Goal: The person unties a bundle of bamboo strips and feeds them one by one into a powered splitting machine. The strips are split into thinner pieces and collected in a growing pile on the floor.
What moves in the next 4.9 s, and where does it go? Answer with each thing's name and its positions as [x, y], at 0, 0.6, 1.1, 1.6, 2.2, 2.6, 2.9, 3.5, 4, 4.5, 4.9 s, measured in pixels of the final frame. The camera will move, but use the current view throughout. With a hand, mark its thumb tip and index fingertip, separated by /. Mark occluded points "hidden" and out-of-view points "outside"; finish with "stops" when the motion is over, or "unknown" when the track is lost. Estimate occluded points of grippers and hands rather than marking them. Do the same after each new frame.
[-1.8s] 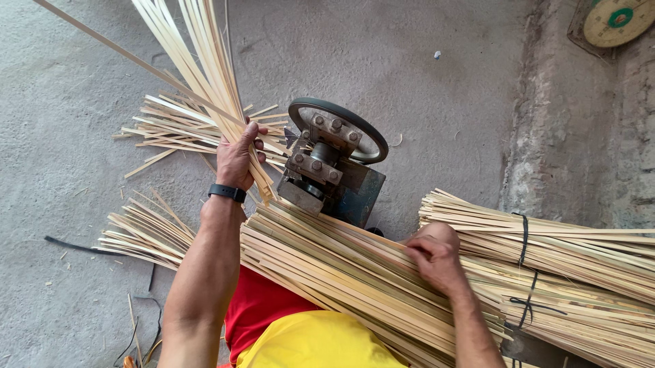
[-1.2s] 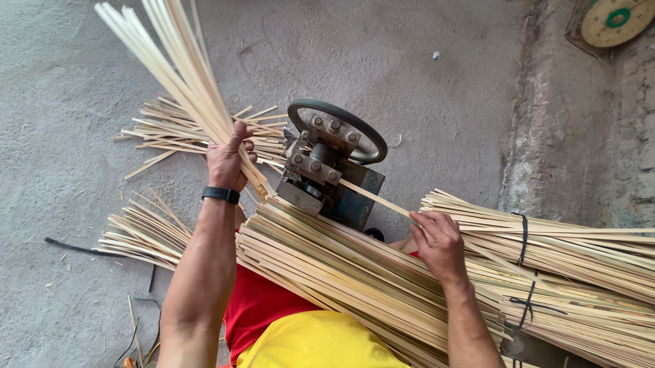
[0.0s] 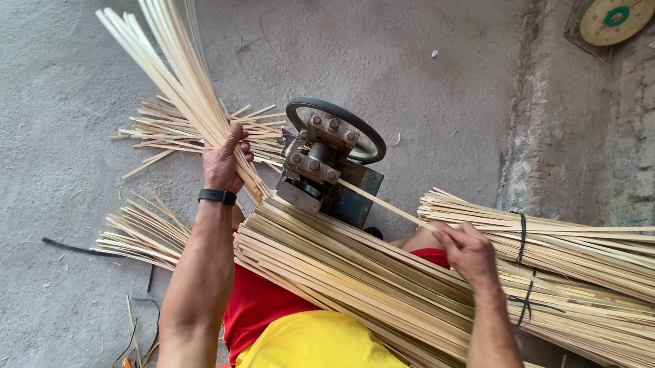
bunch of split bamboo strips: [196, 97] [208, 94] [177, 101] [204, 103] [214, 92] [184, 100] [201, 101] [212, 100] [208, 77] [208, 121] [191, 95]
bamboo strip: [430, 227] [143, 69] hidden hidden hidden hidden hidden hidden hidden hidden hidden
bamboo strip: hidden hidden [411, 250] [441, 228] [165, 78] hidden hidden hidden hidden hidden hidden
bamboo strip: hidden hidden hidden hidden hidden [471, 248] [469, 244] [417, 217] hidden hidden hidden
left hand: [236, 126]/[231, 124] [247, 124]/[243, 123] [218, 119]/[218, 124] [248, 135]/[240, 128] [254, 125]/[251, 125] [223, 118]/[225, 122] [238, 128]/[235, 127] [256, 132]/[246, 128] [247, 127]/[249, 129] [219, 117]/[227, 120] [220, 120]/[224, 128]
right hand: [436, 237]/[440, 232] [393, 251]/[394, 247] [427, 263]/[427, 254] [456, 240]/[457, 231] [399, 250]/[401, 246] [453, 246]/[455, 238] [452, 236]/[454, 230] [403, 227]/[405, 216] [393, 248]/[395, 245] [392, 246]/[394, 243] [388, 251]/[390, 240]

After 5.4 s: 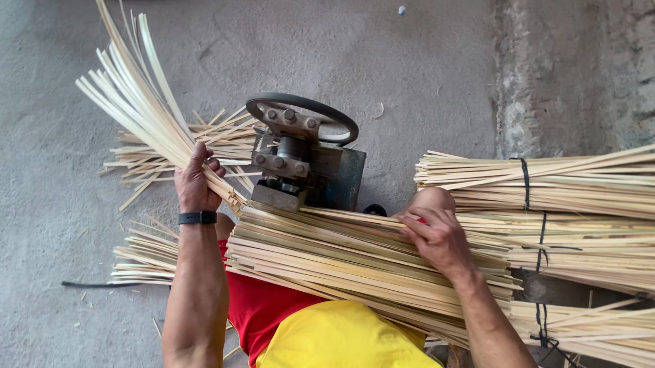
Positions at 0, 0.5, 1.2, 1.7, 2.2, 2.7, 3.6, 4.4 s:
bunch of split bamboo strips: [159, 128] [175, 132] [172, 120] [168, 124] [157, 114] [112, 127] [167, 106] [159, 114]
bamboo strip: [394, 221] [428, 216] [446, 199] [415, 188] [62, 102] hidden hidden hidden
bamboo strip: hidden hidden hidden hidden [392, 213] [459, 206] [113, 104] hidden
bamboo strip: hidden hidden hidden hidden hidden hidden [396, 214] [329, 172]
left hand: [198, 143]/[200, 146] [213, 148]/[210, 146] [224, 144]/[215, 141] [218, 143]/[213, 140] [202, 132]/[202, 131] [166, 140]/[172, 142] [218, 131]/[217, 129] [213, 136]/[208, 133]
right hand: [404, 230]/[403, 218] [437, 237]/[435, 229] [443, 201]/[445, 192] [407, 195]/[407, 184] [410, 216]/[410, 210] [464, 213]/[465, 207] [408, 218]/[410, 212] [400, 203]/[405, 193]

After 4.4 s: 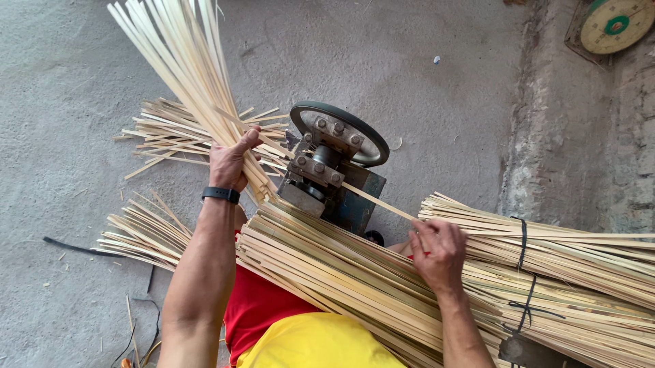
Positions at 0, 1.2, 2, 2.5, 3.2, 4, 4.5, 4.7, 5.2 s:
bunch of split bamboo strips: [210, 97] [193, 104] [218, 102] [221, 95] [90, 225] [143, 259] [143, 246] stops
bamboo strip: hidden [412, 254] [428, 226] [178, 84] hidden hidden hidden hidden hidden
bamboo strip: hidden hidden hidden hidden hidden [399, 238] [447, 253] [471, 239] [327, 176]
left hand: [253, 130]/[246, 125] [225, 121]/[228, 128] [261, 140]/[254, 131] [260, 128]/[259, 126] [163, 225]/[152, 227] [219, 272]/[186, 279] [171, 197]/[151, 193] [220, 163]/[212, 153] [270, 130]/[271, 123]
right hand: [409, 233]/[414, 225] [429, 270]/[428, 260] [428, 229]/[429, 224] [400, 245]/[404, 238] [409, 245]/[411, 239] [415, 245]/[416, 238] [455, 256]/[458, 250] [475, 247]/[479, 238] [398, 244]/[400, 233]

